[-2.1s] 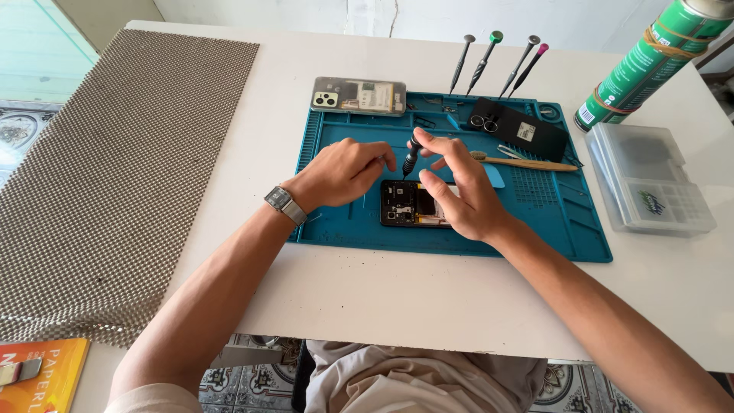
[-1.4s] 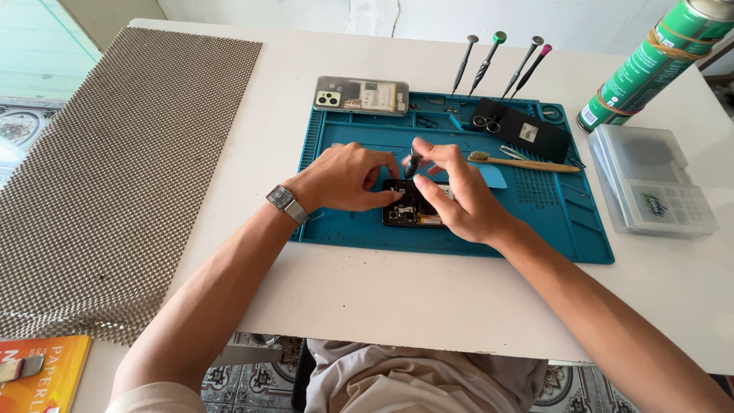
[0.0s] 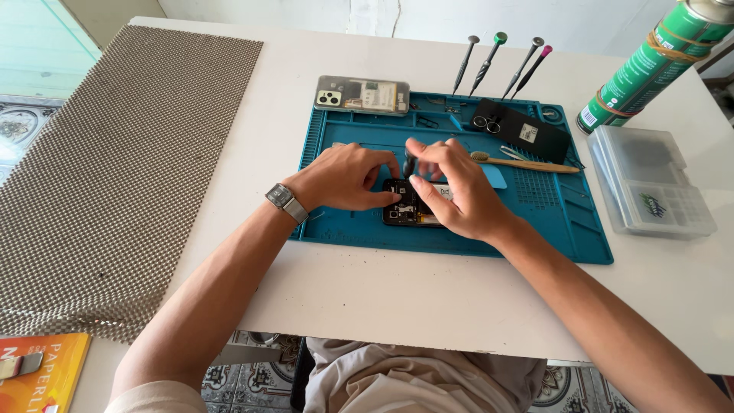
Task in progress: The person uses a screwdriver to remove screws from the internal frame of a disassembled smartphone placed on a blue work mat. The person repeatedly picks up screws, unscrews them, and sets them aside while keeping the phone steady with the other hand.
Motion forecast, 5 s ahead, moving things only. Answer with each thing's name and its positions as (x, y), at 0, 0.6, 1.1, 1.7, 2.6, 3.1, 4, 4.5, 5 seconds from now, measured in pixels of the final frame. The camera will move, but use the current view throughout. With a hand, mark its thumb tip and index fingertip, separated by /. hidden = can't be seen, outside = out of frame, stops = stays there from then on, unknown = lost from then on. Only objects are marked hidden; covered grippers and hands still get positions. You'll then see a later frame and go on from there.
dark precision screwdriver: (409, 164) (414, 160) (451, 140) (461, 139) (428, 153) stops
left hand: (393, 202)/(388, 180) (367, 144)/(374, 139) (377, 160)/(377, 150) (381, 165)/(383, 162) (374, 167)/(381, 161) (378, 175)/(382, 165) (390, 172)/(389, 169) stops
right hand: (413, 183)/(407, 151) (414, 180)/(419, 143) (450, 150)/(465, 119) (463, 143)/(481, 114) (438, 151)/(460, 148) (444, 147)/(465, 142) stops

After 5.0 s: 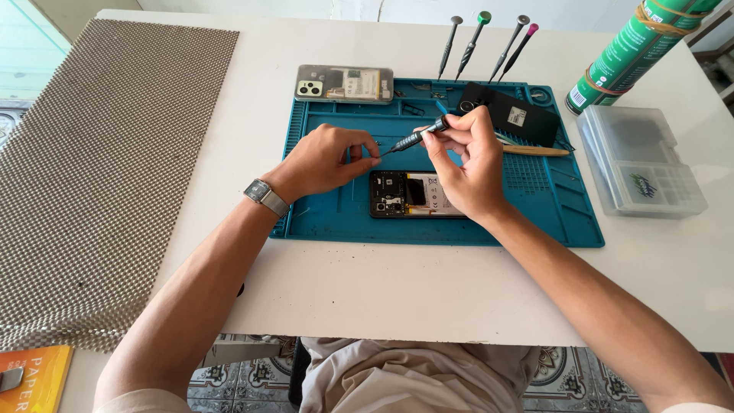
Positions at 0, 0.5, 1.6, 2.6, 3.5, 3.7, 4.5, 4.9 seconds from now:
dark precision screwdriver: (414, 139) (417, 138) (510, 125) (488, 142) (482, 147) stops
left hand: (373, 163)/(372, 159) (380, 170)/(381, 165) (389, 177)/(385, 168) (395, 228)/(405, 175) stops
right hand: (429, 135)/(450, 129) (431, 133)/(448, 116) (511, 123)/(547, 103) (489, 142)/(510, 113) (488, 148)/(500, 126) (480, 151)/(498, 131) (479, 157)/(494, 131) (485, 152)/(504, 132)

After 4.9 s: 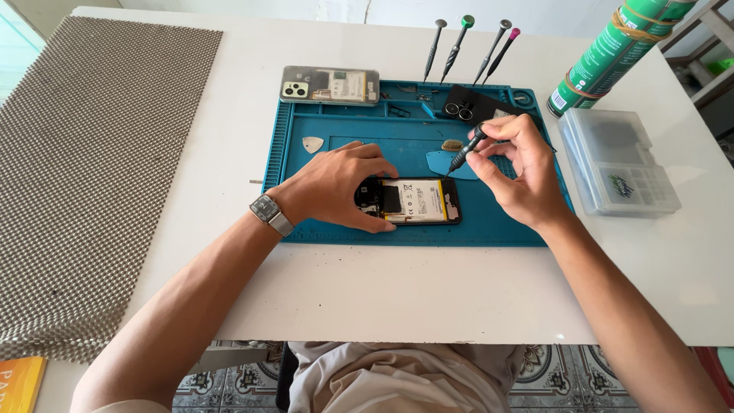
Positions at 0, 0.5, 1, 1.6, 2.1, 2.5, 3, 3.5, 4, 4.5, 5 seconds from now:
dark precision screwdriver: (466, 150) (464, 154) (460, 151) (460, 148) (463, 148) (464, 149) (466, 145) (465, 145) (460, 152) (456, 141) (408, 136)
left hand: (386, 232)/(388, 178) (386, 231)/(389, 178) (385, 232)/(387, 178) (386, 232)/(387, 178) (387, 232)/(388, 179) (387, 232)/(388, 178) (328, 136)/(333, 129) (350, 162)/(352, 154) (353, 165)/(368, 160) (358, 164)/(370, 160) (351, 166)/(370, 164)
right hand: (470, 157)/(489, 137) (463, 167)/(485, 148) (462, 169)/(482, 146) (467, 173)/(481, 147) (463, 169)/(483, 143) (465, 164)/(489, 142) (469, 157)/(490, 133) (468, 158)/(489, 131) (458, 161)/(476, 136) (462, 145)/(491, 116) (414, 138)/(439, 114)

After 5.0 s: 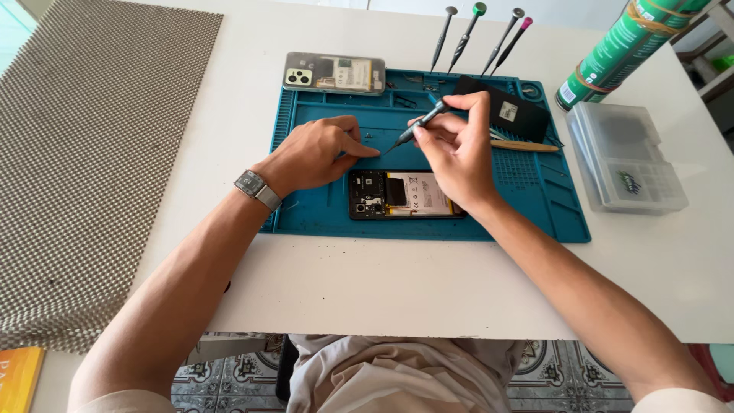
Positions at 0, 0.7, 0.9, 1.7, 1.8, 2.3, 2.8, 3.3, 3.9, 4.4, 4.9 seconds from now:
dark precision screwdriver: (415, 128) (412, 130) (415, 127) (414, 125) (414, 125) (487, 137) (489, 145) (484, 154) stops
left hand: (356, 158)/(376, 156) (356, 157)/(377, 154) (368, 160)/(374, 149) (376, 158)/(375, 154) (377, 161)/(377, 149) (379, 172)/(375, 158) stops
right hand: (421, 131)/(447, 108) (418, 131)/(444, 108) (419, 129)/(447, 108) (417, 131)/(445, 109) (419, 131)/(447, 107) (490, 139)/(516, 104) (489, 151)/(514, 118) (487, 158)/(504, 133) (495, 158)/(503, 144) (500, 155)/(507, 142) (495, 162)/(502, 147)

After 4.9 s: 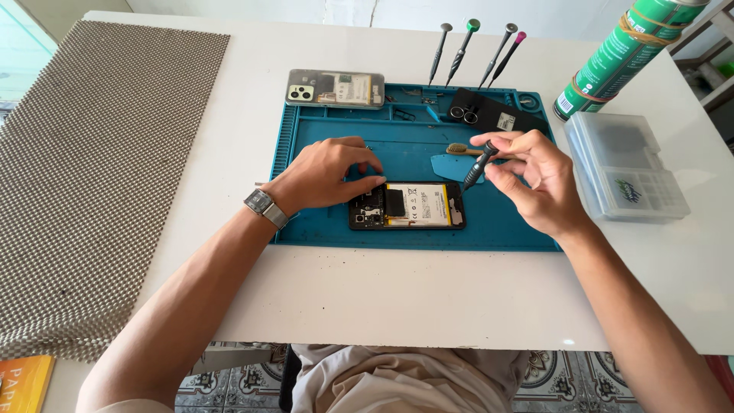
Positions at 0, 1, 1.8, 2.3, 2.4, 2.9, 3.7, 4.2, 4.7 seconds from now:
dark precision screwdriver: (478, 166) (477, 163) (456, 142) (394, 154) stops
left hand: (379, 184)/(376, 173) (352, 159)/(354, 153) (360, 165)/(365, 159) stops
right hand: (493, 171)/(499, 156) (477, 172)/(493, 140) (460, 146)/(483, 116) (396, 161)/(407, 142) (398, 160)/(411, 141) (395, 161)/(407, 143) (394, 161)/(405, 143) (391, 163)/(399, 144) (389, 165)/(396, 146)

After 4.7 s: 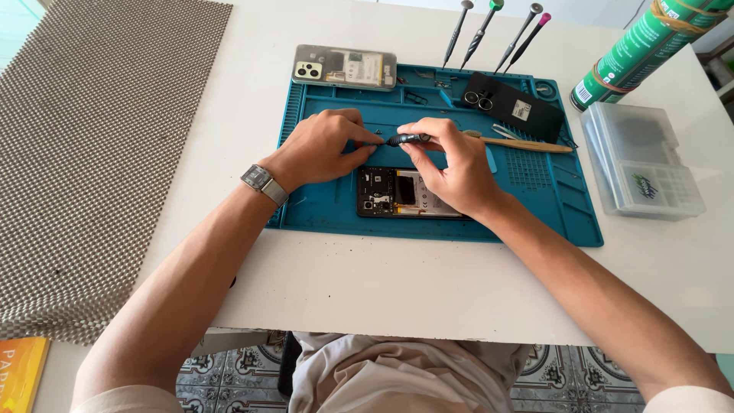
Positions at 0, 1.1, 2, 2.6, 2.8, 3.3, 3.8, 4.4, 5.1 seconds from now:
dark precision screwdriver: (405, 139) (399, 139) (412, 130) (443, 122) (484, 130) (496, 148) (491, 154) (487, 159) (542, 129)
right hand: (402, 149)/(410, 129) (402, 149)/(415, 137) (413, 137)/(434, 120) (448, 130)/(478, 101) (484, 141)/(509, 104) (497, 150)/(516, 116) (489, 157)/(504, 124) (488, 166)/(498, 135) (548, 117)/(570, 99)

